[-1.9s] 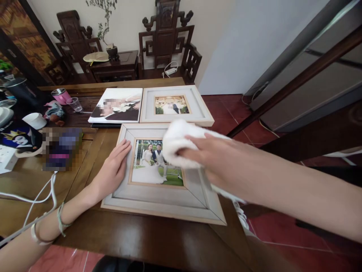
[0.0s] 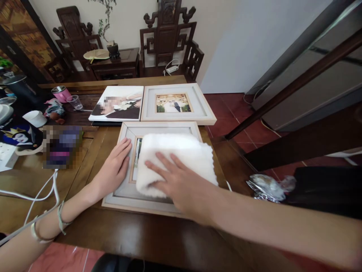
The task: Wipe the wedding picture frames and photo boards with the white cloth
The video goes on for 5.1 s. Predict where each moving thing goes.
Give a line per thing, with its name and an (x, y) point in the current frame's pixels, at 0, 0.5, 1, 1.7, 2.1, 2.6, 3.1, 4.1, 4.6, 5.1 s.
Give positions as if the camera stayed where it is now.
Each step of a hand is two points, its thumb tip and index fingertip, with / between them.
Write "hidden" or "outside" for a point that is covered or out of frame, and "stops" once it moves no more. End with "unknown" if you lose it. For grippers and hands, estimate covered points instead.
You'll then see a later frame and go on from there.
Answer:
fluffy white cloth: (174, 164) (168, 154) (168, 171) (153, 171) (183, 187) (172, 185) (183, 187) (230, 146) (244, 183) (225, 153)
right hand: (175, 192)/(148, 184) (163, 185)/(144, 172) (169, 202)/(143, 192) (143, 208)/(134, 200) (182, 250)/(166, 231) (178, 228)/(156, 223) (179, 231)/(166, 231) (214, 172)/(201, 177) (215, 210)/(203, 212) (212, 175)/(196, 179)

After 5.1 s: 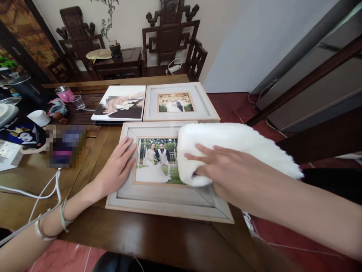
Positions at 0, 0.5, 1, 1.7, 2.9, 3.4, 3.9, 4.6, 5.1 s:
fluffy white cloth: (229, 153) (165, 134) (165, 127) (231, 153) (207, 187) (211, 141) (202, 142) (206, 186) (194, 134)
left hand: (135, 159)/(140, 144) (129, 151)/(129, 133) (130, 153)/(130, 135) (130, 155)/(135, 141) (132, 156)/(138, 143) stops
right hand: (216, 176)/(199, 179) (157, 149)/(144, 148) (161, 148)/(151, 149) (214, 184)/(198, 186) (192, 218)/(171, 208) (199, 166)/(181, 156) (214, 165)/(181, 152) (195, 229)/(173, 206) (188, 158)/(168, 150)

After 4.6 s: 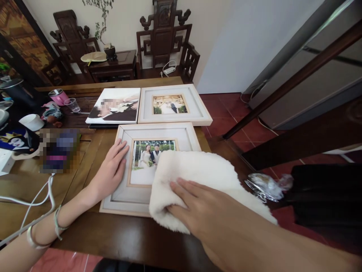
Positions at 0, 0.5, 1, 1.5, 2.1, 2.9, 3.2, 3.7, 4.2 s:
fluffy white cloth: (199, 187) (187, 136) (178, 168) (168, 155) (159, 146) (158, 196) (158, 149) (150, 158) (178, 187)
right hand: (188, 231)/(167, 209) (181, 160)/(162, 152) (175, 202)/(150, 191) (165, 185)/(145, 176) (157, 167)/(136, 165) (167, 240)/(133, 229) (156, 172)/(136, 169) (146, 188)/(128, 184) (178, 247)/(161, 229)

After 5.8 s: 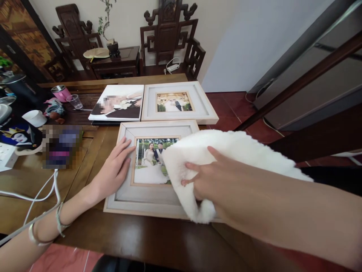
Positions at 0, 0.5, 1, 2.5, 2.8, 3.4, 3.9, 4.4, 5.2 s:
fluffy white cloth: hidden (211, 139) (209, 161) (232, 174) (201, 176) (192, 163) (178, 135) (184, 168) (159, 138)
left hand: (130, 159)/(137, 148) (130, 158)/(137, 148) (130, 159)/(137, 149) (131, 157)/(133, 144) (131, 158)/(134, 145) (132, 158)/(135, 144) (131, 159)/(133, 144) (131, 158)/(136, 144) (128, 155)/(129, 134)

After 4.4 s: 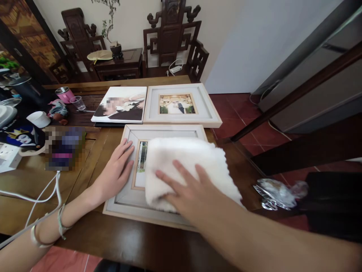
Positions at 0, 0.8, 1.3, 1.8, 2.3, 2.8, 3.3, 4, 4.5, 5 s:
fluffy white cloth: (188, 172) (161, 141) (162, 185) (152, 147) (206, 186) (207, 145) (180, 203) (205, 138) (228, 140) (233, 178)
framed wedding photo of a couple seated in a garden: (163, 166) (162, 166) (162, 167) (161, 166) (162, 166) (162, 166) (163, 167) (162, 166) (163, 167) (133, 123)
left hand: (133, 161)/(138, 147) (130, 158)/(131, 137) (130, 160)/(134, 141) (124, 164)/(128, 135) (136, 162)/(138, 149) (136, 162)/(137, 148) (134, 160)/(136, 146) (130, 157)/(120, 135) (131, 149)/(132, 151) (100, 124)/(115, 134)
right hand: (178, 203)/(160, 197) (159, 168)/(140, 161) (173, 230)/(140, 216) (149, 175)/(131, 169) (205, 226)/(184, 221) (203, 176)/(182, 165) (156, 248)/(156, 237) (207, 163)/(182, 159) (266, 168)/(213, 161) (249, 200)/(221, 204)

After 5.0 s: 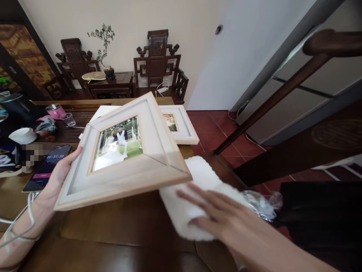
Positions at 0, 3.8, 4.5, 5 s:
fluffy white cloth: (199, 196) (205, 214) (203, 199) (232, 185)
framed wedding photo of a couple seated in a garden: (118, 144) (156, 123) (163, 124) (163, 124)
framed wedding photo of a couple standing under a golden arch: (171, 123) (123, 200) hidden hidden
left hand: (85, 146)/(100, 154) (64, 244)/(68, 214) unknown
right hand: (215, 218)/(194, 223) (178, 126)/(177, 127) (197, 240)/(178, 224) (237, 167)/(231, 159)

